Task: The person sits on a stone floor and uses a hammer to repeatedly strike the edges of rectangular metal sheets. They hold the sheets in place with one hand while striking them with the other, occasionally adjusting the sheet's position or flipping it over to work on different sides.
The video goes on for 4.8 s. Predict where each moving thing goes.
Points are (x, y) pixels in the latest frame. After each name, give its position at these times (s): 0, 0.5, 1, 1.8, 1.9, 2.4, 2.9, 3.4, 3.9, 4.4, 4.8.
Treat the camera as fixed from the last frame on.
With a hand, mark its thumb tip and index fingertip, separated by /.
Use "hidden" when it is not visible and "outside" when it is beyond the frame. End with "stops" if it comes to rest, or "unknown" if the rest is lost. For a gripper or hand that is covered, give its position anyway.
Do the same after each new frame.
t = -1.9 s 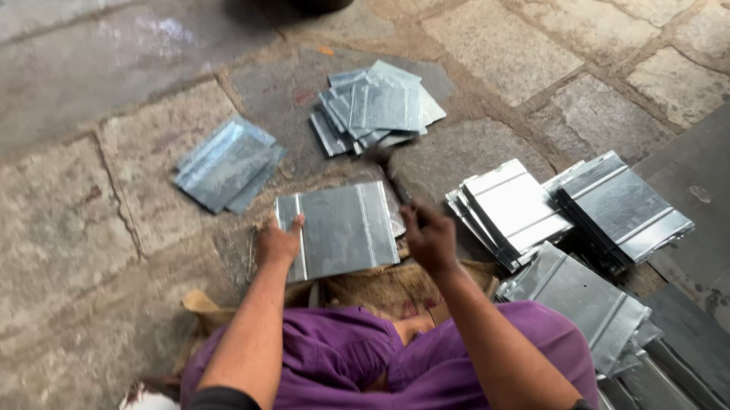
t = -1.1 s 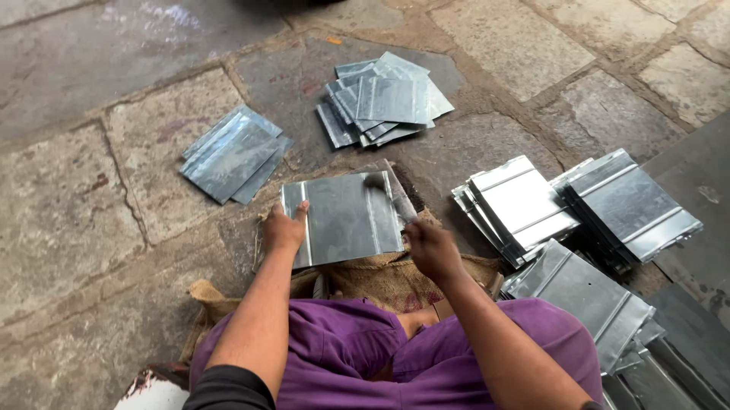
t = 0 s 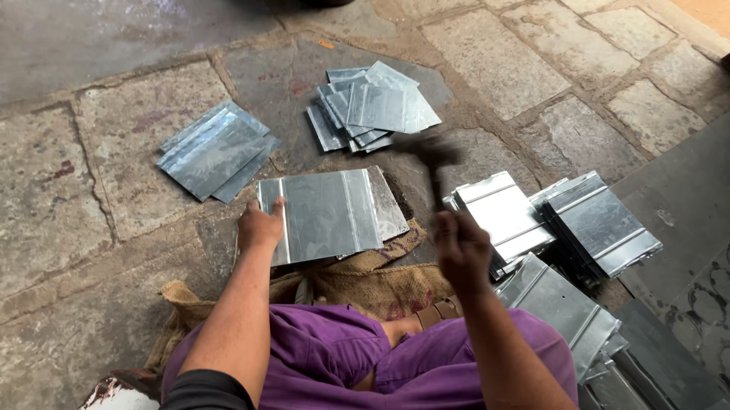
ribbed rectangular metal sheet: (319, 216) (318, 218) (316, 212) (313, 204) (312, 209) (321, 223) (319, 222) (321, 221) (320, 222) (320, 224) (303, 205)
dark metal hammer: (437, 194) (407, 214) (398, 220) (401, 224) (406, 219) (429, 203) (414, 212) (404, 206) (399, 204) (403, 199) (411, 200)
left hand: (282, 200)/(260, 209) (281, 199)/(258, 210) (276, 196)/(253, 207) (258, 194)/(252, 199) (257, 193)/(250, 195) (269, 198)/(266, 203) (266, 200)/(264, 205) (267, 201)/(265, 206) (268, 197)/(264, 204) (266, 203)/(262, 208) (247, 203)/(249, 209)
right hand: (437, 222)/(428, 231) (411, 232)/(408, 229) (410, 236)/(409, 233) (411, 237)/(410, 241) (414, 235)/(415, 236) (430, 226)/(423, 230) (419, 230)/(415, 233) (410, 220)/(407, 229) (407, 220)/(408, 222) (409, 213)/(408, 215) (417, 210)/(415, 225)

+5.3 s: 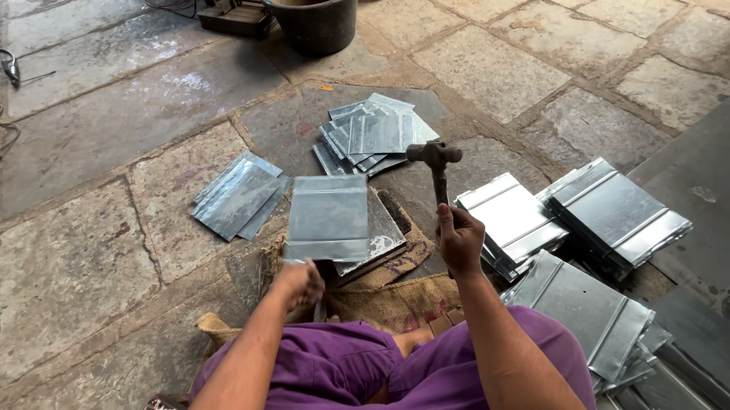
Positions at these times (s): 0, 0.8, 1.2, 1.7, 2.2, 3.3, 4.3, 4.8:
ribbed rectangular metal sheet: (327, 220) (339, 221) (347, 229) (347, 238) (328, 238) (323, 243) stops
dark metal hammer: (441, 197) (404, 225) (415, 222) (403, 224) (415, 214) (481, 196) (467, 169) (402, 234)
left hand: (311, 258)/(318, 275) (318, 242)/(312, 243) (310, 235)/(290, 241) (319, 250)/(288, 231) (295, 231)/(277, 236) (295, 229)/(267, 233) (289, 222)/(263, 232) (288, 221)/(272, 231)
right hand: (441, 208)/(434, 216) (402, 238)/(406, 239) (411, 235)/(416, 221) (404, 240)/(406, 228) (417, 232)/(419, 221) (436, 206)/(433, 196) (460, 188)/(460, 190) (408, 237)/(409, 236)

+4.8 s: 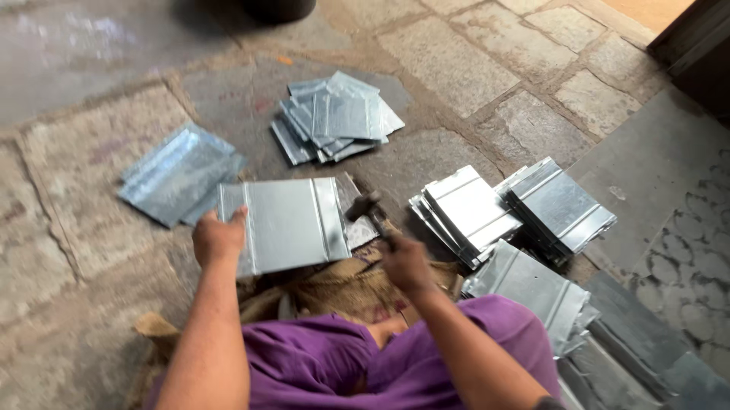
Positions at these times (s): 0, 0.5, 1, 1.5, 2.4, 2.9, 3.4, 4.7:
ribbed rectangular metal sheet: (283, 225) (281, 225) (280, 229) (277, 225) (275, 225) (280, 233) (281, 231) (306, 221)
dark metal hammer: (379, 225) (482, 225) (529, 199) (403, 219) (387, 232) (404, 216) (374, 218) (406, 226)
left hand: (246, 206)/(225, 216) (242, 211)/(219, 225) (245, 212)/(210, 220) (244, 211)/(210, 225) (239, 214)/(207, 229) (244, 217)/(210, 221) (243, 217)/(207, 218) (270, 221)/(240, 220)
right hand: (385, 229)/(385, 228) (451, 219)/(458, 217) (480, 225)/(480, 203) (401, 240)/(399, 232) (384, 249)/(384, 238) (403, 237)/(400, 225) (373, 236)/(375, 228) (397, 223)/(396, 228)

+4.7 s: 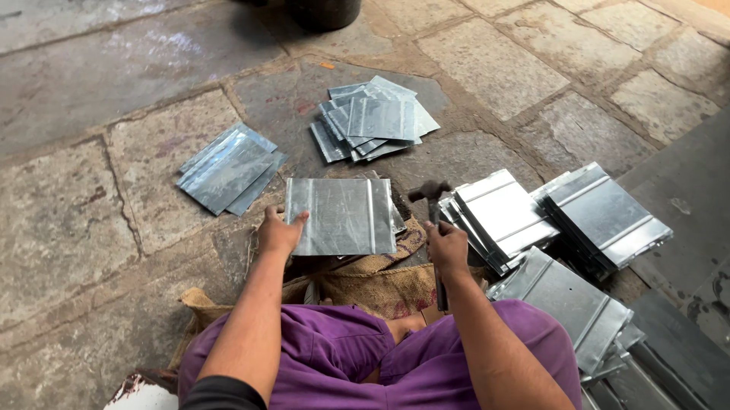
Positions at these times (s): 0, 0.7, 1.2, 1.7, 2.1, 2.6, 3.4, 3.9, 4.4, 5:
ribbed rectangular metal sheet: (339, 216) (308, 217) (304, 212) (304, 212) (309, 218) stops
dark metal hammer: (435, 228) (520, 224) (440, 228) (402, 234) (481, 206) (424, 208) (390, 239) (385, 238) (387, 233) (403, 218)
left hand: (306, 213)/(280, 211) (280, 209)/(251, 218) (272, 204)/(249, 217) (273, 204)/(244, 215) (279, 208)/(252, 215) (278, 206)/(249, 213) (278, 207)/(253, 215) (276, 206)/(250, 213) (277, 203)/(249, 212) (278, 203)/(245, 206)
right hand: (426, 224)/(425, 229) (458, 238)/(449, 230) (417, 234)/(420, 218) (396, 246)/(396, 231) (442, 232)/(447, 215) (415, 233)/(415, 218) (395, 244)/(394, 234) (393, 244)/(394, 232) (391, 239)/(391, 230) (401, 235)/(403, 219)

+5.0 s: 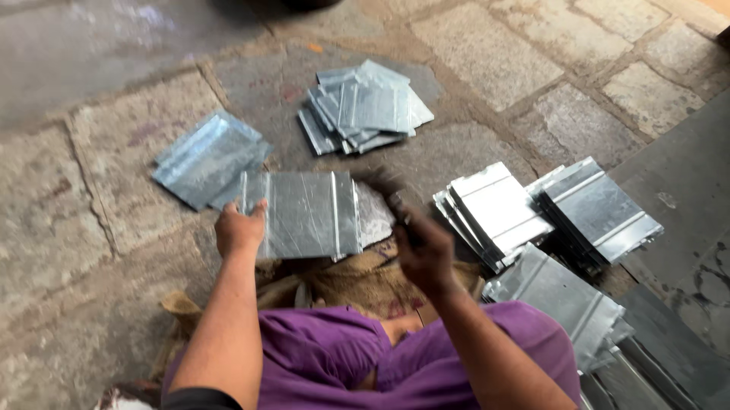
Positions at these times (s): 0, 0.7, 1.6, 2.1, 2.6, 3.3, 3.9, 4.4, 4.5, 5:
dark metal hammer: (401, 213) (426, 223) (441, 206) (446, 203) (449, 205) (391, 204) (405, 173) (403, 178) (410, 185) (400, 193)
left hand: (266, 198)/(230, 202) (268, 203)/(239, 211) (267, 202)/(240, 207) (269, 206)/(242, 211) (272, 208)/(245, 211) (270, 205)/(240, 208) (267, 204)/(232, 203) (269, 206)/(233, 208) (269, 207)/(238, 212) (270, 209)/(239, 213)
right hand: (399, 231)/(402, 215) (406, 229)/(409, 220) (420, 221)/(424, 204) (421, 214)/(418, 204) (427, 217)/(429, 205) (388, 214)/(391, 208) (402, 200)/(403, 195) (398, 203)/(396, 195) (400, 204)/(401, 194) (392, 205)/(392, 202)

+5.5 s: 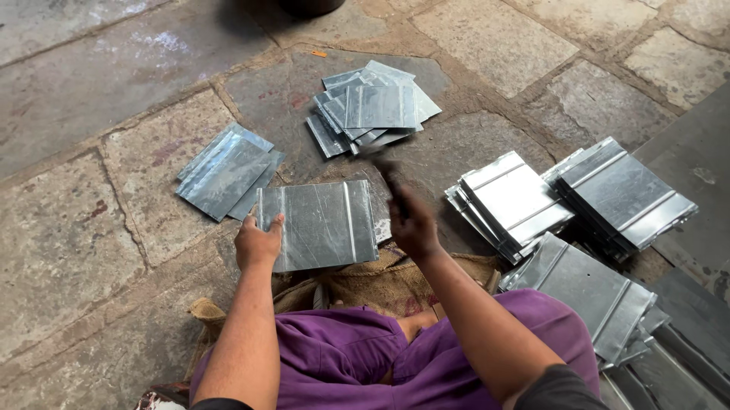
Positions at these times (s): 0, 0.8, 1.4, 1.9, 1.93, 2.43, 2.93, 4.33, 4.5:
ribbed rectangular metal sheet: (316, 225) (315, 226) (314, 214) (319, 208) (320, 208) (327, 214) (335, 235) stops
dark metal hammer: (395, 189) (396, 185) (398, 218) (407, 219) (407, 220) (418, 221) (642, 146) (612, 214) (425, 215)
left hand: (283, 216)/(254, 222) (279, 215)/(250, 222) (277, 207)/(256, 218) (279, 204)/(261, 211) (280, 205)/(262, 213) (291, 206)/(263, 205) (306, 223)/(280, 200) (304, 216)/(279, 197) (303, 217)/(278, 198)
right hand: (390, 201)/(391, 199) (396, 203)/(395, 202) (402, 229)/(402, 232) (411, 232)/(414, 234) (411, 233)/(413, 235) (424, 230)/(427, 232) (561, 207)/(552, 186) (492, 220)/(473, 222) (420, 227)/(420, 239)

